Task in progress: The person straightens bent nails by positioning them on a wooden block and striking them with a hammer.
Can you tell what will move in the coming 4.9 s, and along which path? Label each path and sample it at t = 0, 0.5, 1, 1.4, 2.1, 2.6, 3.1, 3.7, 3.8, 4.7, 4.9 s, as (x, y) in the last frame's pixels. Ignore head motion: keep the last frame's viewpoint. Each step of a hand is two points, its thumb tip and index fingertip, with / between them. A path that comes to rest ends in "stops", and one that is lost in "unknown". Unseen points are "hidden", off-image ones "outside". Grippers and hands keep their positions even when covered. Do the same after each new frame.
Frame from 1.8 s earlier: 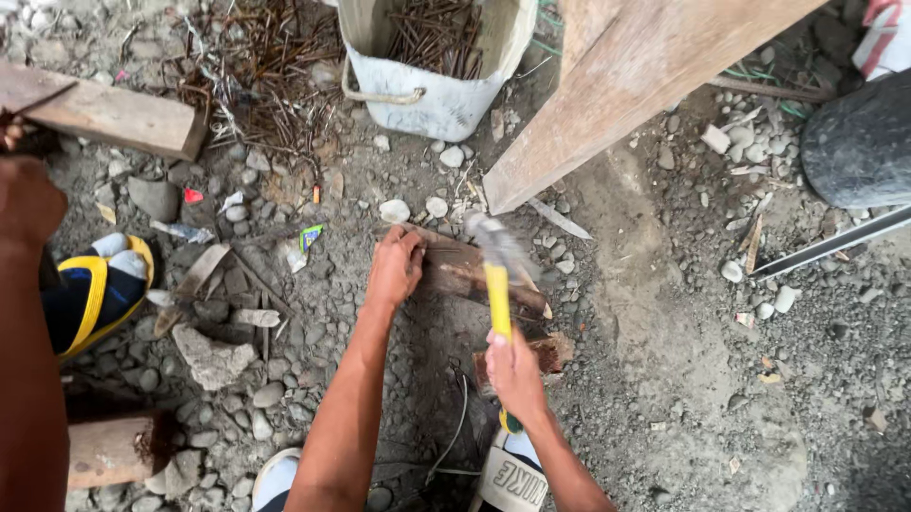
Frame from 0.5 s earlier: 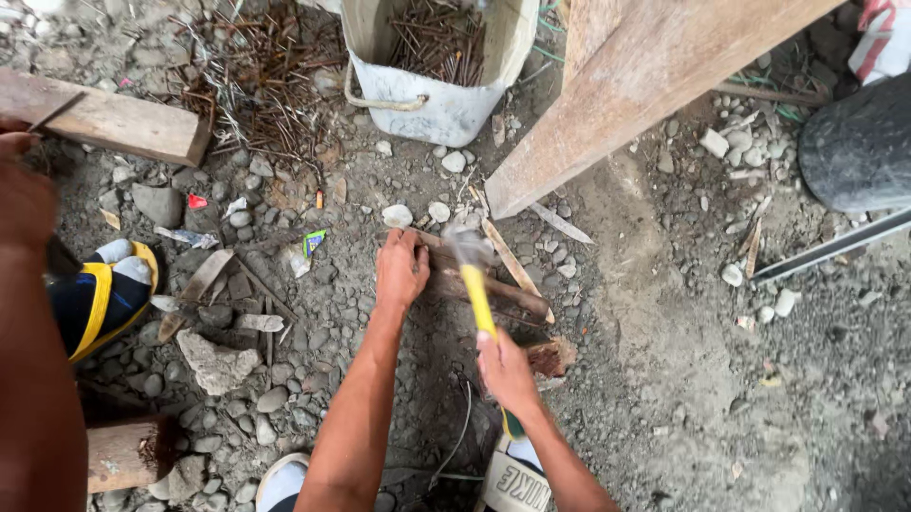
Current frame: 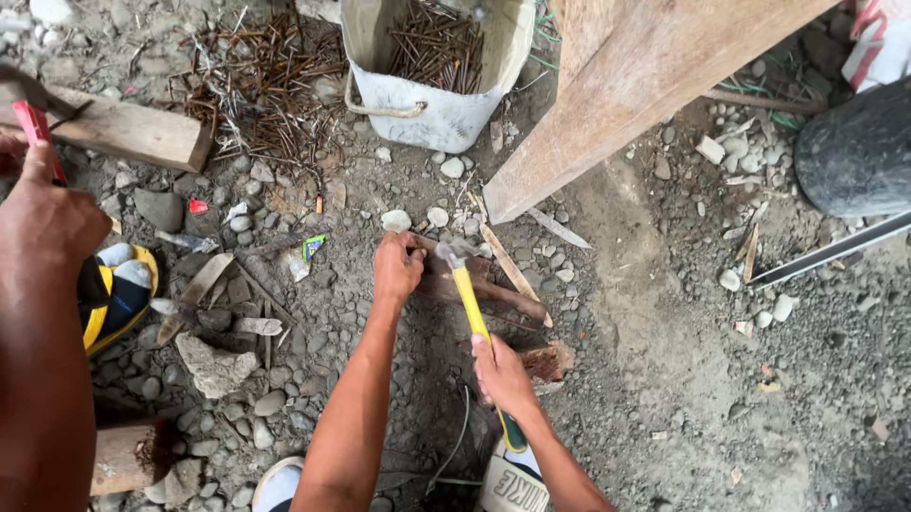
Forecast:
yellow-handled claw hammer: (477, 324) (480, 328) (506, 315) (510, 319) (487, 327) (498, 323) (493, 323) (485, 320) (483, 320) (484, 312) (495, 303)
right hand: (481, 339)/(477, 355) (480, 344)/(481, 364) (501, 348)/(489, 356) (509, 350)/(495, 360) (488, 345)/(482, 364) (497, 343)/(491, 360) (496, 349)/(485, 364) (487, 331)/(481, 353) (486, 331)/(480, 353) (489, 332)/(482, 346) (497, 335)/(487, 348)

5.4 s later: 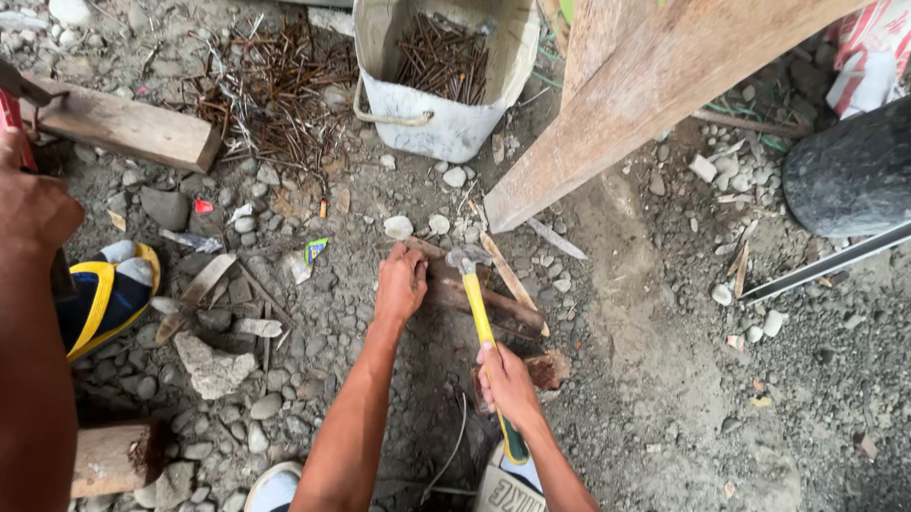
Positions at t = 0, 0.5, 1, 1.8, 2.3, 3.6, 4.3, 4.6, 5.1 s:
yellow-handled claw hammer: (484, 330) (483, 327) (514, 319) (489, 324) (475, 328) (484, 336) (487, 330) (476, 320) (501, 344)
rusty bent nail: hidden hidden hidden hidden hidden hidden hidden (305, 186) (450, 263)
left hand: (420, 269)/(423, 260) (423, 268)/(425, 263) (423, 269)/(424, 261) (421, 274)/(422, 266) (416, 267)/(420, 258) (276, 208)/(274, 202) (241, 184)/(236, 169) (316, 211)/(315, 203) (435, 266)/(439, 261)
right hand: (487, 345)/(481, 364) (481, 343)/(480, 359) (499, 348)/(492, 356) (491, 345)/(482, 360) (475, 345)/(474, 366) (483, 353)/(478, 368) (483, 346)/(477, 360) (474, 335)/(470, 349) (491, 362)/(492, 365)

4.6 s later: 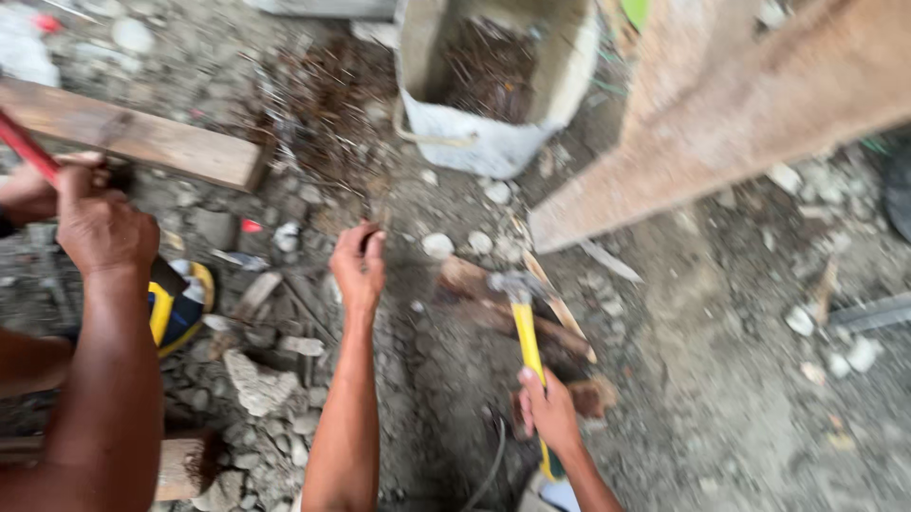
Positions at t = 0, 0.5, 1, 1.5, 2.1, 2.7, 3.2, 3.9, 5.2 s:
yellow-handled claw hammer: (531, 356) (558, 387) (553, 372) (537, 371) (533, 372) (567, 372) (556, 373) (558, 364) (549, 363)
rusty bent nail: (367, 213) (508, 296) (491, 299) (488, 298) (487, 297) (489, 295) (495, 300) hidden hidden
left hand: (377, 238)/(376, 231) (492, 298)/(496, 294) (473, 296)/(474, 292) (470, 304)/(480, 291) (469, 302)/(473, 291) (468, 307)/(472, 299) (472, 305)/(476, 299) (470, 270)/(470, 263) (350, 204)/(354, 187)
right hand: (528, 372)/(523, 386) (547, 407)/(547, 409) (548, 387)/(550, 393) (534, 380)/(537, 380) (532, 383)/(535, 383) (560, 395)/(549, 398) (549, 386)/(543, 395) (555, 376)/(546, 384) (543, 376)/(539, 385)

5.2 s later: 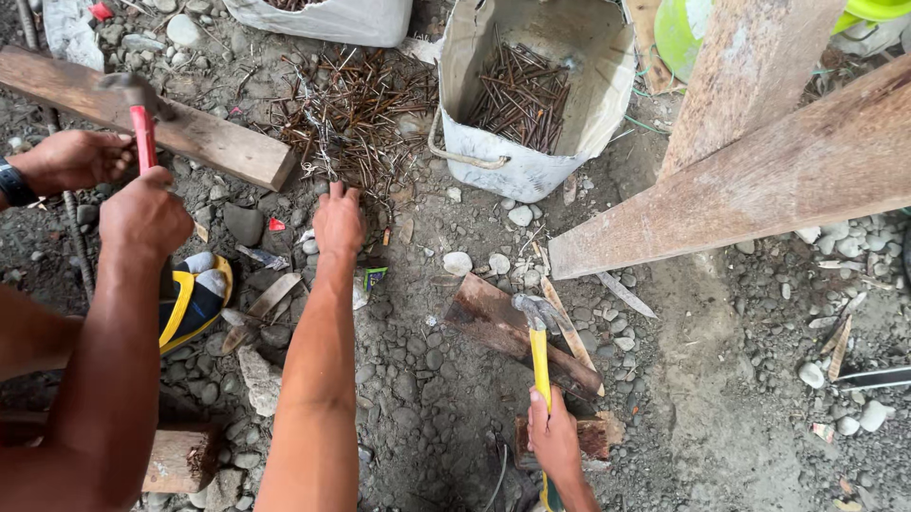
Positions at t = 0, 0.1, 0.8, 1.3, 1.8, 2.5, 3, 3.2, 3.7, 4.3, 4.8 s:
yellow-handled claw hammer: (541, 381) (541, 382) (544, 380) (561, 406) (581, 402) (548, 397) (572, 399) (561, 392) (566, 396) (601, 394) (583, 414)
rusty bent nail: hidden hidden (455, 277) (495, 330) (513, 322) (513, 323) (514, 323) (500, 314) (514, 321) stops
left hand: (351, 210)/(356, 193) (353, 215)/(355, 202) (467, 276)/(461, 261) (488, 332)/(488, 327) (490, 325)/(493, 318) (485, 331)/(487, 322) (504, 327)/(502, 319) (483, 318)/(483, 313) (486, 321)/(488, 314) (492, 316)/(494, 309) (494, 314)/(494, 306)
right hand: (534, 394)/(530, 403) (534, 394)/(530, 402) (538, 399)/(538, 412) (558, 419)/(547, 418) (571, 431)/(560, 417) (546, 417)/(545, 424) (565, 410)/(564, 426) (559, 414)/(551, 421) (554, 418)/(549, 421) (591, 427)/(573, 421) (578, 434)/(561, 425)

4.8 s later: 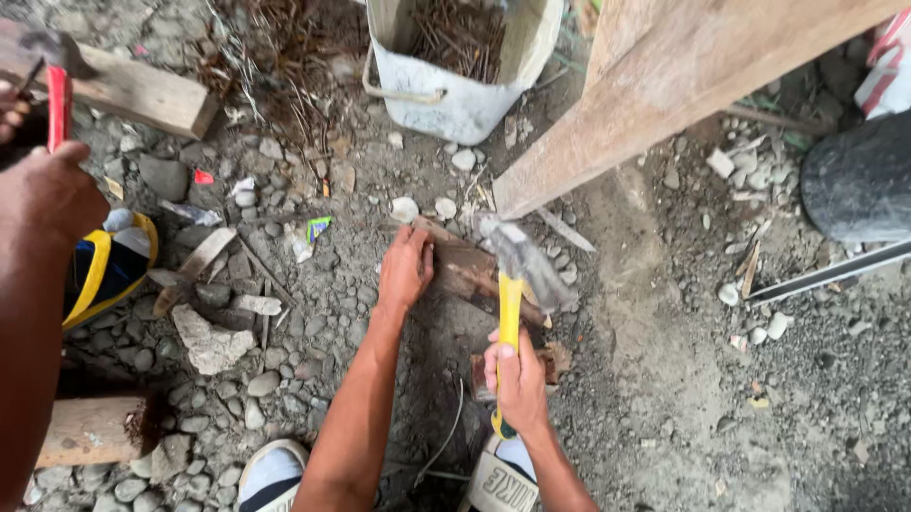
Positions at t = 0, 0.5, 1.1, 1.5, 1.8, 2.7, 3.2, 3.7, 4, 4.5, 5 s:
yellow-handled claw hammer: (508, 321) (493, 318) (477, 326) (501, 313) (488, 312) (499, 334) (491, 327) (495, 324) (491, 327) (489, 321) (502, 324)
rusty bent nail: hidden hidden hidden hidden hidden hidden hidden hidden hidden (300, 179) (443, 257)
left hand: (425, 243)/(425, 236) (424, 240)/(417, 236) (426, 242)/(421, 238) (423, 245)/(416, 242) (412, 253)/(409, 246) (327, 80)/(307, 58) (326, 143)/(324, 140) (297, 116)/(289, 109) (297, 107)/(280, 104) (320, 177)/(315, 177) (431, 258)/(431, 246)
right hand: (503, 338)/(489, 335) (496, 338)/(480, 341) (480, 336)/(468, 345) (498, 336)/(483, 338) (490, 329)/(479, 340) (497, 347)/(491, 362) (488, 348)/(481, 355) (491, 344)/(483, 351) (488, 345)/(481, 352) (484, 335)/(483, 352) (499, 340)/(490, 349)

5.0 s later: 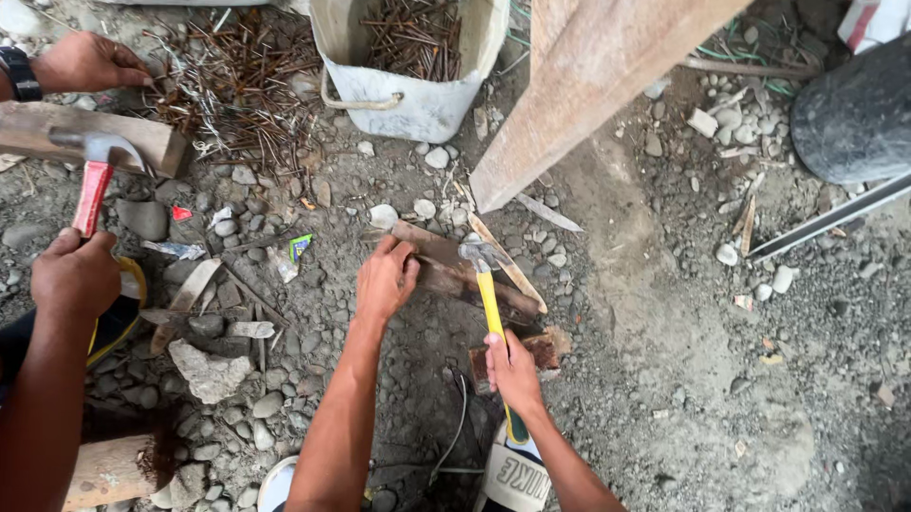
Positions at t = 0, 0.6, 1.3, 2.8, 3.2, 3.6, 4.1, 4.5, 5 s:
yellow-handled claw hammer: (494, 321) (502, 331) (482, 319) (500, 313) (522, 319) (516, 315) (545, 318) (485, 320) (483, 324)
right hand: (492, 337)/(485, 348) (498, 349)/(491, 359) (480, 332)/(478, 343) (498, 342)/(489, 342) (517, 353)/(503, 349) (509, 352)/(497, 354) (530, 349)/(513, 348) (489, 348)/(479, 355) (490, 342)/(483, 347)

